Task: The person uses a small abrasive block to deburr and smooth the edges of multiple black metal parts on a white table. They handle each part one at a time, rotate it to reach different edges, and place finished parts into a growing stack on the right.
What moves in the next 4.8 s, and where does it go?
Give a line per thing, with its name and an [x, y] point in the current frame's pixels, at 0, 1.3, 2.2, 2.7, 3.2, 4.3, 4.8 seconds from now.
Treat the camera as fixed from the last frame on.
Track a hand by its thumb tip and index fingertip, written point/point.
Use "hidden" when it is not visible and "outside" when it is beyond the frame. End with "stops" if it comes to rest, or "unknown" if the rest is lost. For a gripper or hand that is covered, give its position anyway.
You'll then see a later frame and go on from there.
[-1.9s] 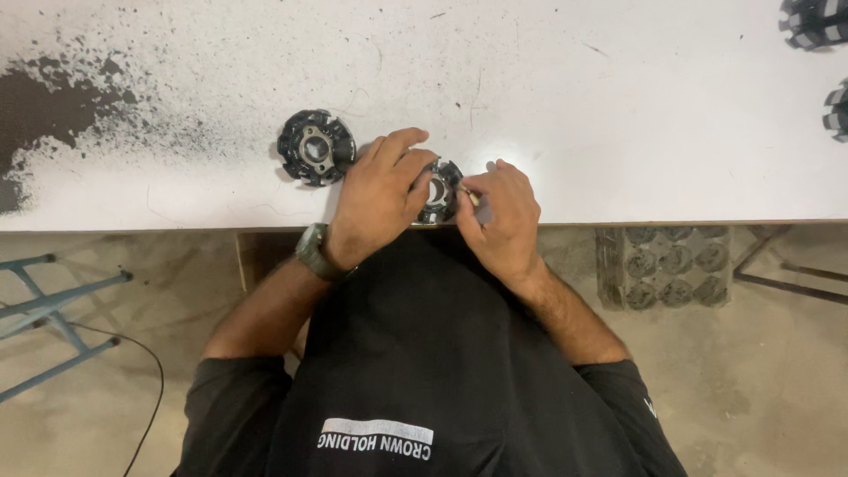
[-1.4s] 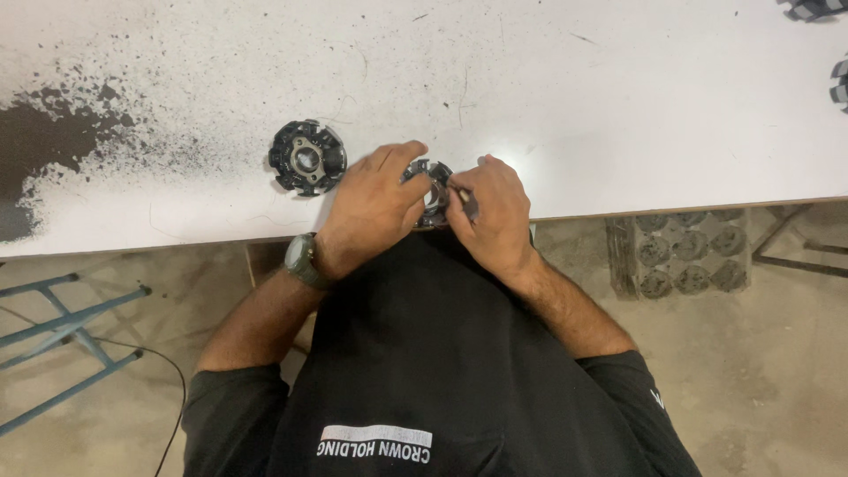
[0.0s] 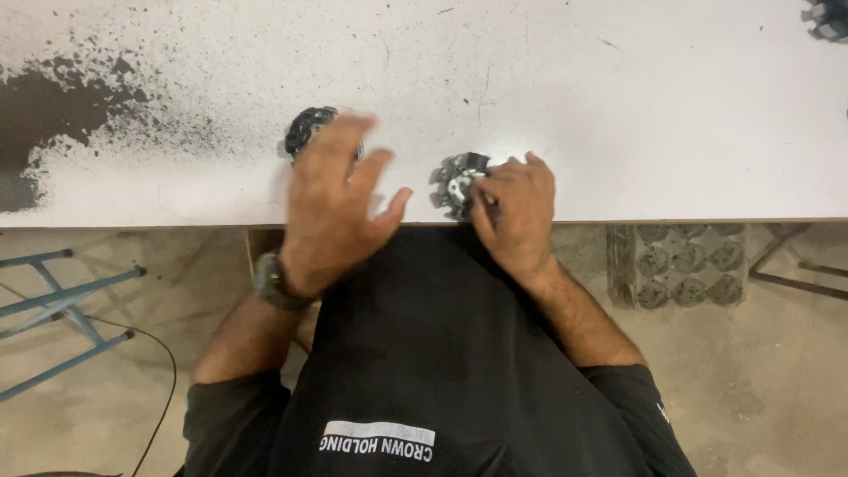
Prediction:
black toothed metal ring: [464, 187] [597, 94] stops
black toothed metal ring: [317, 136] [453, 181] [453, 180] [452, 182] stops
left hand: [401, 186]/[385, 153] [451, 190]/[459, 169] [455, 181]/[450, 176] [451, 182]/[445, 179] [446, 171]/[447, 160] [438, 176]/[433, 172] [436, 185]/[431, 177]

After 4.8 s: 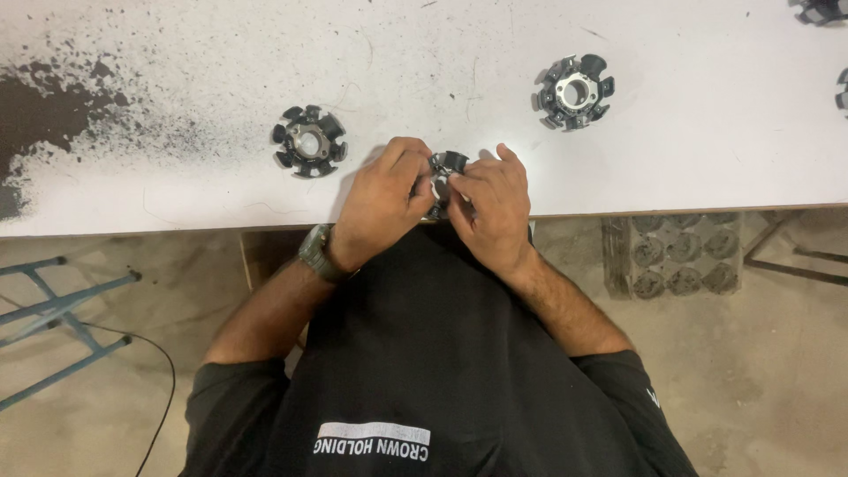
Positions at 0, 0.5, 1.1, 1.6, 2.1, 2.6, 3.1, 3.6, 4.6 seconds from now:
small abrasive block: [464, 200] [469, 196] [558, 143] [445, 187] [445, 197] [442, 195] [446, 195] [444, 198] [449, 187]
black toothed metal ring: [439, 186] [442, 186] [528, 137] [543, 133] stops
black toothed metal ring: [309, 142] [309, 142] [348, 155] [403, 183] [408, 183] [408, 184] [412, 183] [411, 183] [406, 188]
left hand: [425, 182]/[419, 174] [432, 175]/[427, 164] [387, 179]/[335, 108] [403, 189]/[392, 185] [415, 193]/[411, 173] [413, 191]/[409, 183] [413, 182]/[405, 183] [413, 182]/[406, 181] [405, 180]/[399, 162]
right hand: [453, 191]/[456, 181] [459, 188]/[463, 180] [548, 136]/[556, 126] [435, 184]/[438, 174] [437, 195]/[439, 184] [433, 191]/[434, 182] [434, 193]/[438, 181] [434, 195]/[435, 185] [439, 184]/[442, 174]

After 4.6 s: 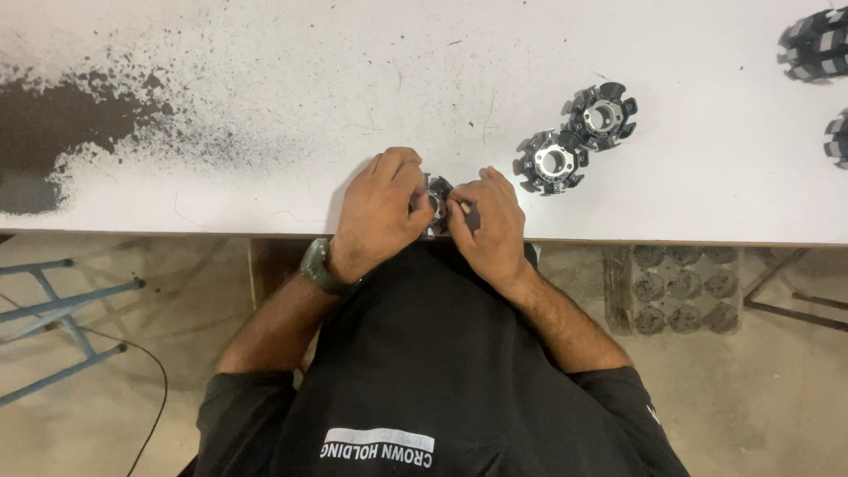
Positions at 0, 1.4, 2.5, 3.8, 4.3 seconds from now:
small abrasive block: [464, 207] [455, 224] [650, 212] [584, 165] [567, 177]
black toothed metal ring: [424, 204] [430, 211] [562, 158] [795, 39] [795, 39]
black toothed metal ring: hidden hidden hidden [302, 23] [324, 150]
left hand: [422, 197]/[418, 181] [408, 205]/[410, 200] [562, 201]/[592, 126] outside [345, 204]/[335, 98]
right hand: [454, 204]/[458, 194] [443, 219]/[448, 212] [644, 225]/[662, 225] [583, 180]/[604, 164] [568, 190]/[584, 174]

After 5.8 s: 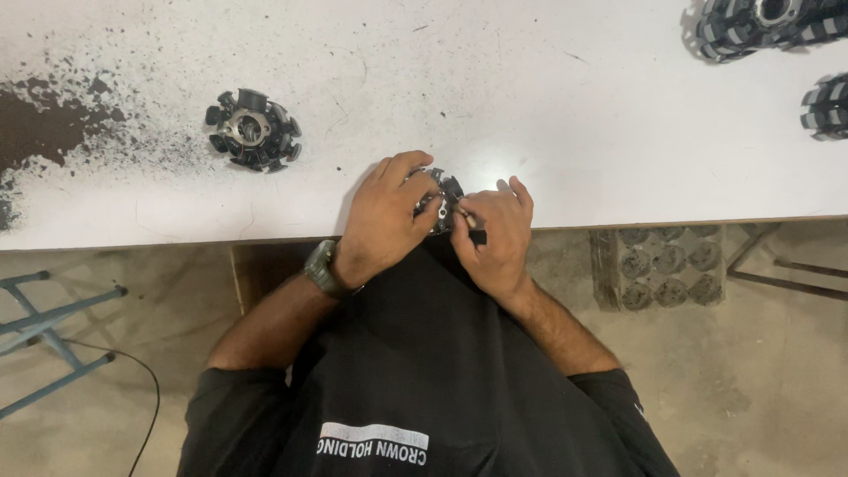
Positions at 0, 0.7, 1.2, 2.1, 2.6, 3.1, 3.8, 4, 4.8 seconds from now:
small abrasive block: [470, 220] [464, 217] [461, 220] [472, 209] [468, 209] [461, 218] [458, 211] [515, 167] [450, 213]
black toothed metal ring: [431, 201] [432, 199] [434, 201] [433, 200] [433, 202] [440, 206] [438, 206] [487, 159] [530, 123]
black toothed metal ring: [249, 129] [249, 129] [249, 129] [249, 129] [249, 129] [249, 129] [249, 129] [249, 129] [408, 196]
left hand: [436, 203]/[430, 190] [432, 201]/[427, 197] [433, 202]/[430, 198] [424, 191]/[430, 178] [429, 211]/[432, 195] [424, 197]/[426, 188] [413, 219]/[423, 194] [305, 150]/[211, 65] [416, 205]/[411, 183]
right hand: [459, 214]/[464, 204] [455, 213]/[459, 203] [455, 214]/[454, 207] [460, 203]/[465, 192] [455, 202]/[460, 191] [452, 212]/[455, 203] [451, 209]/[451, 200] [503, 160]/[510, 149] [443, 210]/[448, 201]

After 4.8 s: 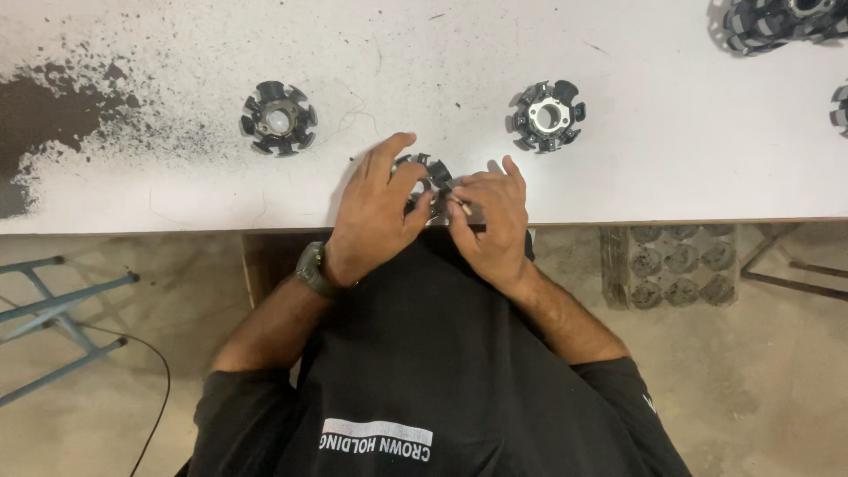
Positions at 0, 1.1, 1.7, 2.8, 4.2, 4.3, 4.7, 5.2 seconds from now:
small abrasive block: [462, 205] [455, 208] [459, 195] [449, 205] [516, 177] [533, 168] [479, 182] [422, 185]
black toothed metal ring: [420, 188] [423, 189] [419, 189] [428, 194] [497, 169] [512, 161] [528, 151] [528, 151]
black toothed metal ring: [278, 118] [278, 118] [278, 118] [278, 118] [284, 113] [310, 123] [385, 172] [389, 174]
left hand: [428, 197]/[424, 174] [423, 188]/[416, 186] [420, 180]/[413, 164] [413, 185]/[414, 175] [319, 117]/[225, 57] [347, 141]/[279, 64] [403, 185]/[402, 162] [387, 177]/[382, 166]
right hand: [455, 203]/[461, 193] [445, 200]/[445, 190] [448, 191]/[452, 181] [438, 201]/[441, 191] [501, 170]/[507, 162] [522, 159]/[527, 150] [478, 189]/[487, 179] [416, 183]/[414, 170]

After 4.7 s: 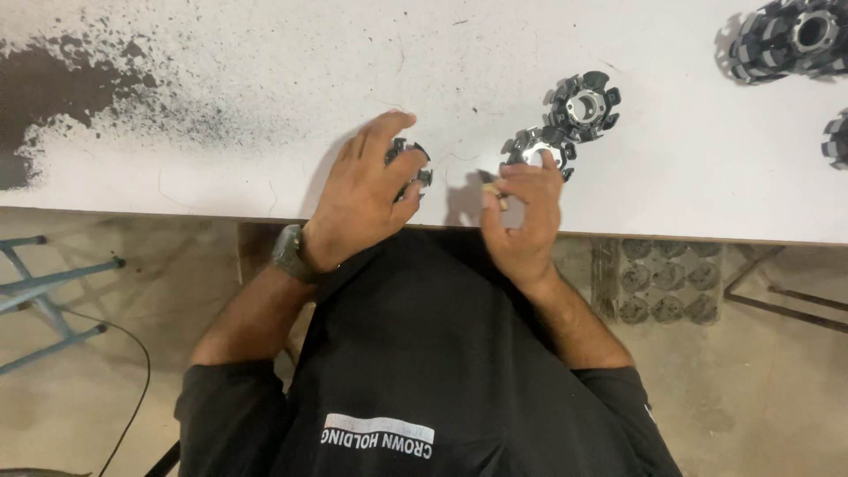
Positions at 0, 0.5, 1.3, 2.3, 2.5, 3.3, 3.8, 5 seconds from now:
small abrasive block: [490, 186] [433, 186] [437, 193] [442, 182] [440, 183] [434, 194] [436, 195] [647, 193]
black toothed metal ring: [399, 170] [401, 172] [404, 175] [400, 174] [399, 173] [411, 185] [413, 186] [539, 152]
left hand: [416, 184]/[418, 161] [400, 175]/[396, 164] [405, 178]/[400, 173] [389, 167]/[385, 152] [393, 163]/[393, 153] [396, 177]/[395, 166] [395, 178]/[391, 171] [555, 199]/[581, 116]
right hand: [489, 193]/[500, 183] [427, 183]/[427, 170] [427, 191]/[429, 178] [430, 179]/[433, 170] [429, 178]/[433, 169] [424, 192]/[424, 181] [425, 192]/[425, 181] [642, 205]/[664, 205]

